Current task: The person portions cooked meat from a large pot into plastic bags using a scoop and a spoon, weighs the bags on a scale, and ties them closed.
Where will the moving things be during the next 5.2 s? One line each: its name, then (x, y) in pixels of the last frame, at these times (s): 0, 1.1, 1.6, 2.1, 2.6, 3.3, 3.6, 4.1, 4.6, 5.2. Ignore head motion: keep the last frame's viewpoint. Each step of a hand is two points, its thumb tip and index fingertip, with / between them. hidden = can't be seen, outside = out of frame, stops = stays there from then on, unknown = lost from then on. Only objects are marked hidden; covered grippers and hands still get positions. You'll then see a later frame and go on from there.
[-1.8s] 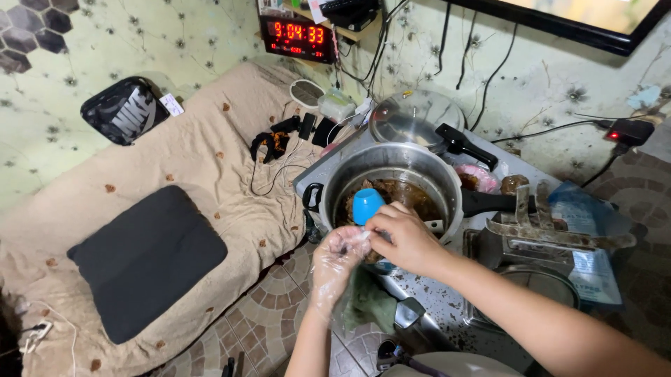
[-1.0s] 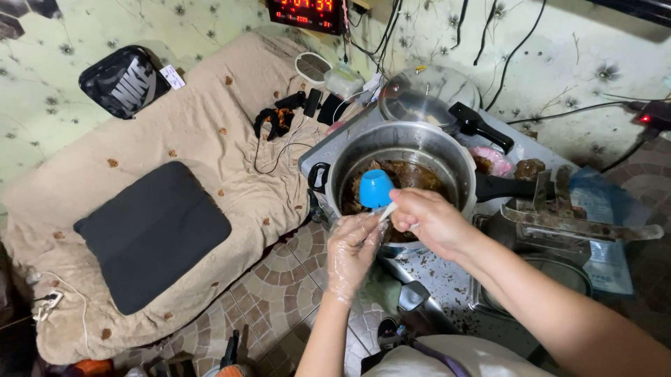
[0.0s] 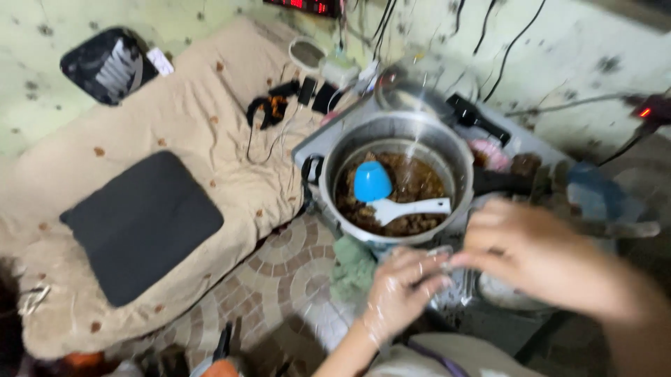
blue plastic scoop cup: (371, 181) (365, 182) (364, 168) (348, 186) (369, 203) (373, 195) (373, 191) (369, 189) (373, 171) (368, 171)
clear plastic bag with meat: (449, 274) (451, 266) (453, 264) (454, 265) (459, 264) (460, 263) (462, 263) (457, 261) (447, 266) (446, 270)
left hand: (445, 277)/(446, 258) (442, 259)/(441, 253) (441, 265)/(444, 256) (445, 263)/(447, 254) (446, 264)/(449, 259) (447, 264)/(450, 258) (448, 262)/(452, 256) (445, 263)/(448, 254) (438, 272)/(429, 258) (435, 277)/(423, 264)
right hand: (455, 265)/(473, 264) (383, 196)/(363, 174) (372, 184)/(362, 159) (350, 200)/(347, 174) (372, 212)/(377, 203) (384, 187)/(384, 187) (386, 179)/(389, 180) (380, 179)/(381, 181) (385, 155)/(378, 169) (388, 159)/(379, 164)

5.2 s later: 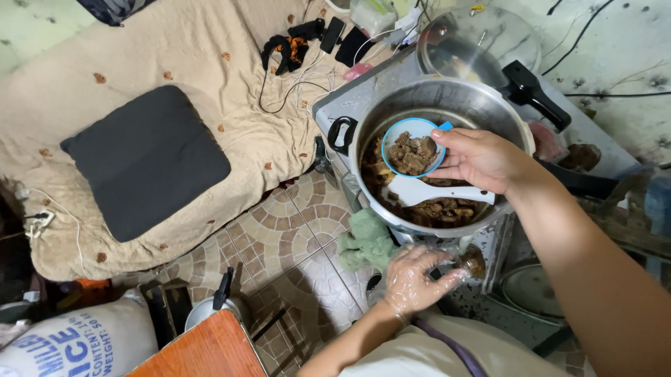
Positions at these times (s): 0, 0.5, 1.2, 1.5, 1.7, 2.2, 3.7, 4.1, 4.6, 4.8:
blue plastic scoop cup: (413, 149) (523, 132) (662, 215) (660, 210) (658, 209) (645, 207) (393, 172) (355, 154) (345, 148) (344, 149)
left hand: (464, 273)/(451, 255) (461, 275)/(449, 262) (454, 271)/(443, 263) (466, 282)/(453, 274) (475, 289)/(461, 283) (477, 294)/(465, 288) (377, 177)/(374, 179) (344, 147)/(351, 158) (327, 142)/(338, 154) (324, 143)/(340, 151)
right hand: (436, 135)/(420, 138) (575, 124)/(538, 134) outside outside outside/(668, 183) outside/(666, 186) (416, 152)/(418, 152) (436, 205)/(431, 182) (457, 197)/(443, 192) (452, 200)/(433, 193)

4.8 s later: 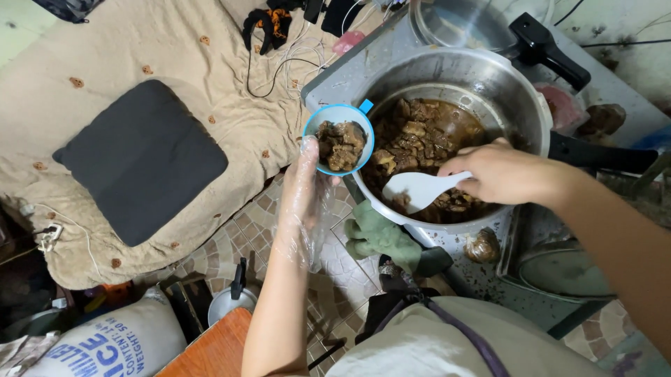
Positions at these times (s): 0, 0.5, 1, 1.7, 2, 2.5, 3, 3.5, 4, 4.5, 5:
blue plastic scoop cup: (339, 139) (337, 141) (359, 145) (420, 183) (583, 207) outside outside outside stops
white plastic serving spoon: (432, 186) (453, 158) (436, 88) (473, 190) stops
clear plastic bag with meat: (481, 245) (481, 245) (481, 245) (481, 245) (481, 245) (481, 245) (481, 245) (481, 245) (487, 228) (487, 227) (471, 270)
left hand: (313, 139)/(334, 143) (312, 140)/(333, 139) (329, 137)/(353, 148) (385, 160)/(402, 170) (518, 170)/(520, 178) outside/(605, 164) (488, 265)/(467, 209) (470, 255)/(448, 240) (479, 226)/(456, 208) (473, 240)/(482, 231) (477, 271)/(472, 265)
right hand: (463, 185)/(441, 177) (494, 166)/(468, 151) (475, 110)/(459, 79) (475, 146)/(454, 135) (605, 163)/(580, 155) outside outside outside (506, 270)/(496, 266) (498, 270)/(488, 271) (488, 267)/(485, 256)

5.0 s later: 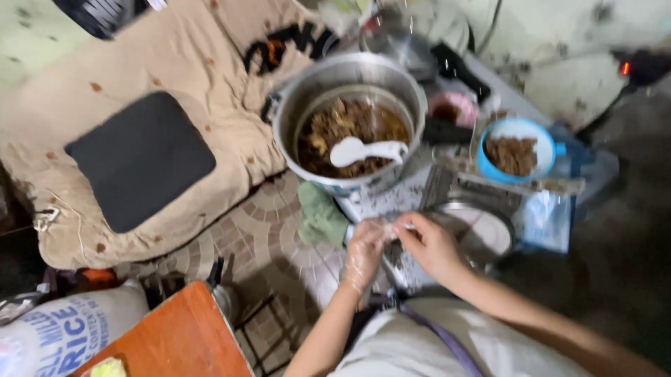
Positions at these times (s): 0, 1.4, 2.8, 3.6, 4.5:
clear plastic bag with meat: (392, 239) (385, 232) (386, 235) (401, 228) (394, 213)
left hand: (393, 237)/(390, 232) (374, 230)/(372, 221) (359, 222)/(358, 209) (382, 247)/(386, 208) (382, 234)/(375, 196)
right hand: (399, 230)/(398, 222) (395, 230)/(394, 229) (407, 236)/(403, 216) (565, 162)/(561, 158) (548, 139)/(556, 150)

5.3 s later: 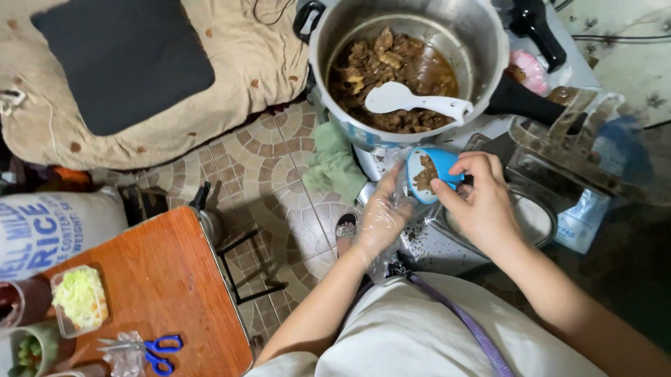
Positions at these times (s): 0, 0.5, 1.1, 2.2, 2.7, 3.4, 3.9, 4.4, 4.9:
blue plastic scoop cup: (434, 174) (414, 175) (403, 184) (439, 171) (436, 174) (437, 181) (457, 175) (454, 173) (423, 177)
clear plastic bag with meat: (407, 188) (396, 182) (390, 183) (420, 179) (411, 184) (403, 197) (416, 198) (411, 186) (400, 195)
left hand: (409, 203)/(399, 162) (404, 204)/(388, 164) (393, 205)/(379, 166) (419, 204)/(399, 168) (412, 209)/(395, 168) (400, 220)/(387, 169) (406, 215)/(408, 168) (396, 212)/(400, 163) (398, 212)/(403, 165)
right hand: (437, 185)/(458, 174) (417, 188)/(433, 174) (408, 199)/(431, 170) (448, 195)/(468, 165) (448, 191)/(471, 164) (470, 197)/(487, 169) (490, 190)/(502, 173) (482, 194)/(503, 174) (431, 219)/(451, 189)

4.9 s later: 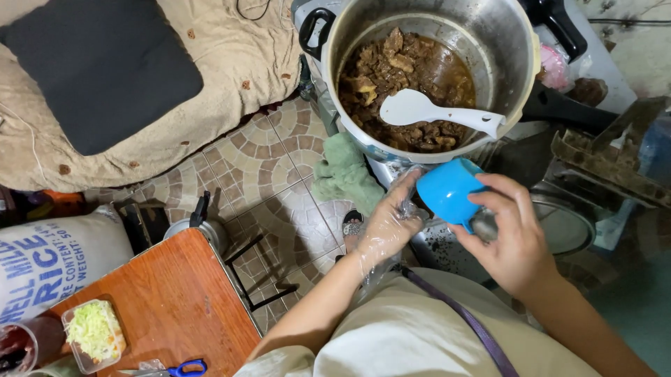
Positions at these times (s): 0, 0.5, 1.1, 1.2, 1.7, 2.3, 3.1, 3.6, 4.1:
blue plastic scoop cup: (451, 192) (471, 202) (447, 64) (448, 69) (446, 54) (450, 58) (446, 46) (451, 37) (455, 134)
clear plastic bag with meat: (417, 201) (417, 192) (423, 193) (424, 191) (424, 185) (420, 185) (415, 179) (416, 183) (415, 185)
left hand: (417, 218)/(419, 170) (407, 219)/(407, 167) (404, 213)/(406, 165) (403, 213)/(405, 164) (406, 203)/(412, 153) (399, 208)/(408, 159) (393, 204)/(402, 153) stops
right hand: (457, 229)/(477, 198) (505, 211)/(522, 179) (442, 65)/(454, 41) (441, 69)/(452, 45) (437, 64)/(447, 40) (444, 52)/(454, 34) (450, 40)/(457, 28) (478, 29)/(480, 15) (487, 136)/(482, 108)

